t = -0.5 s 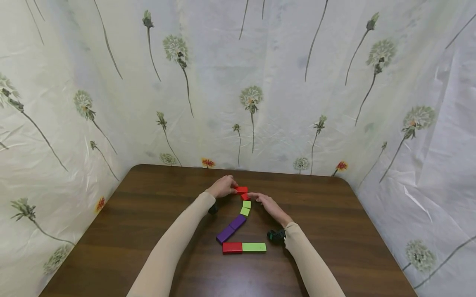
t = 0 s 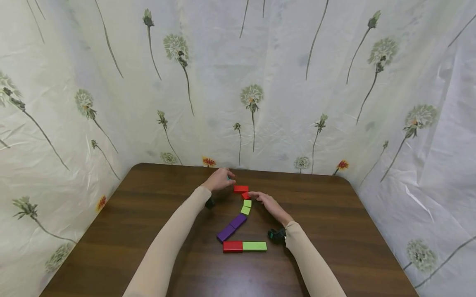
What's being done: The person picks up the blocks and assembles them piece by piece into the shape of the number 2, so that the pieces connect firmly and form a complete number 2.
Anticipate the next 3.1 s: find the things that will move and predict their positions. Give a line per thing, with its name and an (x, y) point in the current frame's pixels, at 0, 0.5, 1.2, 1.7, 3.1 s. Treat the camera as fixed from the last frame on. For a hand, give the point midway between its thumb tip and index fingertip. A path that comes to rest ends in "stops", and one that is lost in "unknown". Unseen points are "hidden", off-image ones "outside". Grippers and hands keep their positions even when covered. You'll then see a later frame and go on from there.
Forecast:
left hand: (244, 179) (239, 174) (237, 176) (236, 177) (236, 186)

